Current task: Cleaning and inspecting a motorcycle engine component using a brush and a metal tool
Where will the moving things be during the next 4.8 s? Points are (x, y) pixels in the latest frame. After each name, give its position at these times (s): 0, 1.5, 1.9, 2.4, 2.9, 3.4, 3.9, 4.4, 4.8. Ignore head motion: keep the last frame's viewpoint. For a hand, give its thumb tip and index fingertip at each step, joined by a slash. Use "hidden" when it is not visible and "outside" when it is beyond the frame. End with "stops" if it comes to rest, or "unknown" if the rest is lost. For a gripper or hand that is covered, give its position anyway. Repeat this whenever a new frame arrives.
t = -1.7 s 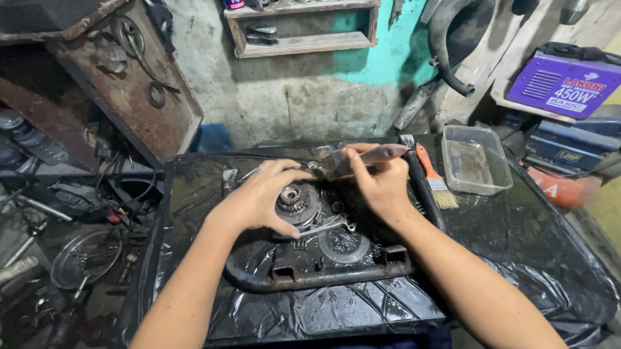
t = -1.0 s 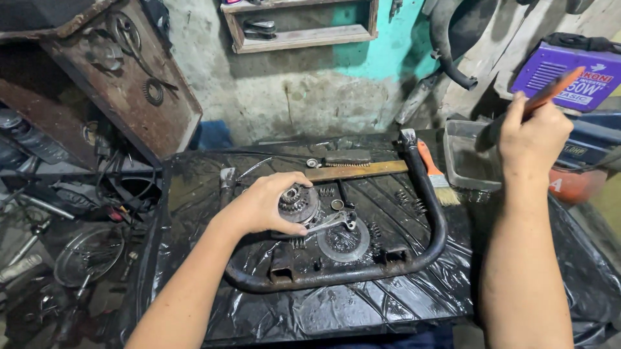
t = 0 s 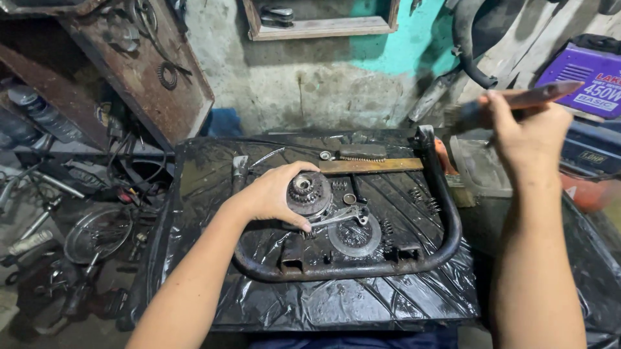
orange-handled paintbrush: (509, 103) (353, 152) (354, 153) (362, 154) (356, 160) stops
left hand: (308, 232)/(316, 172) (309, 232)/(316, 165) (309, 232)/(316, 168) (309, 231)/(316, 167) (311, 233)/(317, 167) (314, 231)/(316, 168) (310, 232)/(324, 169) (323, 229)/(318, 165) (317, 231)/(321, 153)
right hand: (493, 94)/(490, 95) (336, 151)/(336, 154) (342, 150)/(341, 151) (345, 147)/(342, 151) (339, 158)/(333, 158) (342, 152)/(339, 153) (345, 157)/(342, 158) (341, 158)/(334, 161) (347, 154)/(343, 158)

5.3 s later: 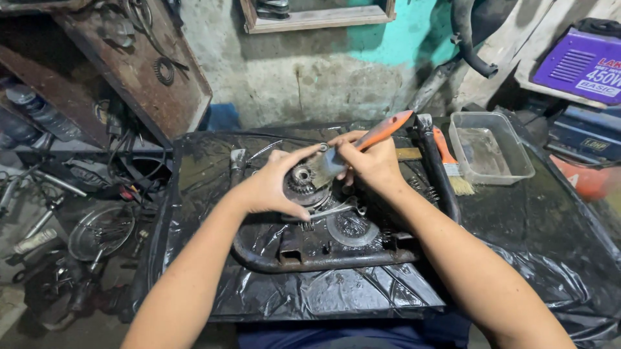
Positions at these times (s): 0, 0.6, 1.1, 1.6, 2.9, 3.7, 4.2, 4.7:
orange-handled paintbrush: (357, 147) (366, 147) (358, 151) (359, 144) (402, 157) (401, 161) stops
long rusty flat metal bar: (408, 154) (408, 154) (408, 154) (408, 154) (408, 154) (408, 154) (408, 154) (355, 157)
left hand: (310, 227)/(315, 149) (318, 220)/(314, 139) (317, 221)/(308, 125) (317, 227)/(315, 134) (310, 229)/(318, 146) (311, 227)/(315, 135) (312, 227)/(320, 140) (313, 232)/(315, 145)
right hand: (340, 145)/(333, 147) (341, 143)/(338, 143) (339, 145)/(339, 147) (341, 144)/(338, 145) (383, 150)/(407, 162) (356, 152)/(345, 129) (433, 123)/(440, 123) (383, 161)/(383, 152)

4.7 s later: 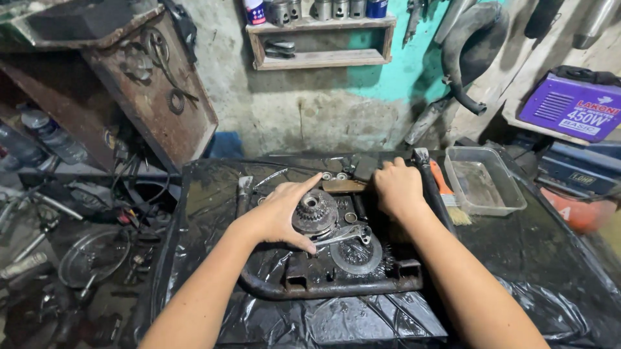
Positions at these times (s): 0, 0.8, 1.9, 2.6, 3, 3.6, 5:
long rusty flat metal bar: (357, 186) (342, 149) (306, 223) (333, 222) (330, 226) (328, 224) (333, 224)
left hand: (317, 258)/(320, 174) (276, 171)/(256, 130) (300, 195)/(317, 190) (294, 199)/(319, 193) (296, 199)/(319, 193) (295, 199)/(320, 193) (301, 195)/(320, 190)
right hand: (383, 191)/(382, 182) (372, 171)/(373, 151) (340, 208)/(332, 199) (347, 200)/(332, 188) (346, 198)/(339, 188) (348, 202)/(342, 187) (350, 194)/(337, 184)

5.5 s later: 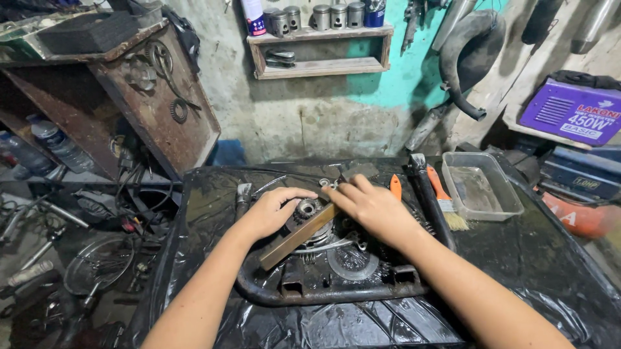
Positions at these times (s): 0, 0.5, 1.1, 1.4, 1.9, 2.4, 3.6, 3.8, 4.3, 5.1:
long rusty flat metal bar: (300, 236) (294, 238) (299, 235) (296, 238) (293, 238) (297, 237) (305, 230) (296, 237) (288, 237) (308, 222)
left hand: (297, 201)/(316, 195) (299, 199)/(312, 193) (300, 195)/(305, 198) stops

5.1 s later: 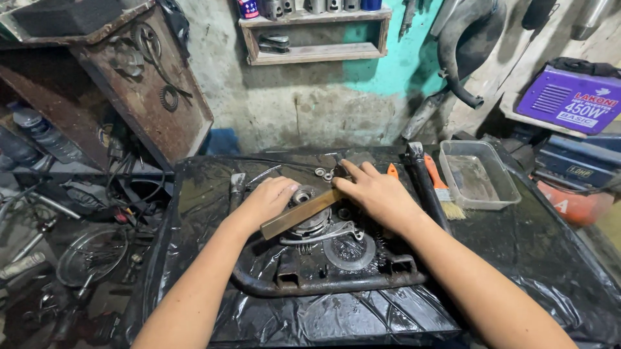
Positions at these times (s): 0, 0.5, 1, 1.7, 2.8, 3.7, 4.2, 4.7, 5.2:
long rusty flat metal bar: (303, 212) (295, 218) (299, 215) (292, 220) (307, 215) (308, 215) (293, 221) (287, 223) (287, 226)
right hand: (349, 189)/(338, 181) (345, 196)/(328, 186) (345, 188)/(329, 175) (339, 192)/(321, 178) (348, 185)/(333, 169) (357, 188)/(343, 180) (343, 189)/(332, 182) (347, 195)/(317, 181) (347, 195)/(316, 177)

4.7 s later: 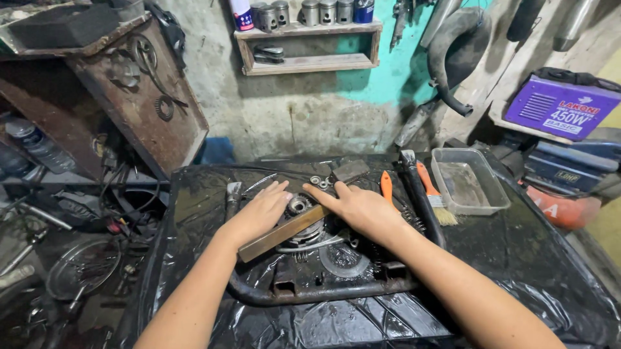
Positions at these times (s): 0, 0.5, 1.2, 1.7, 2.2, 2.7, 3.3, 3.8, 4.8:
long rusty flat metal bar: (283, 232) (283, 234) (286, 231) (291, 226) (289, 230) (293, 229) (291, 230) (290, 226) (293, 249)
right hand: (342, 203)/(313, 189) (343, 203)/(311, 185) (341, 220)/(326, 200) (335, 216)/(333, 200) (326, 231)/(329, 208) (328, 204)/(329, 194) (325, 203)/(326, 193) (327, 203)/(328, 195) (329, 215)/(326, 204)

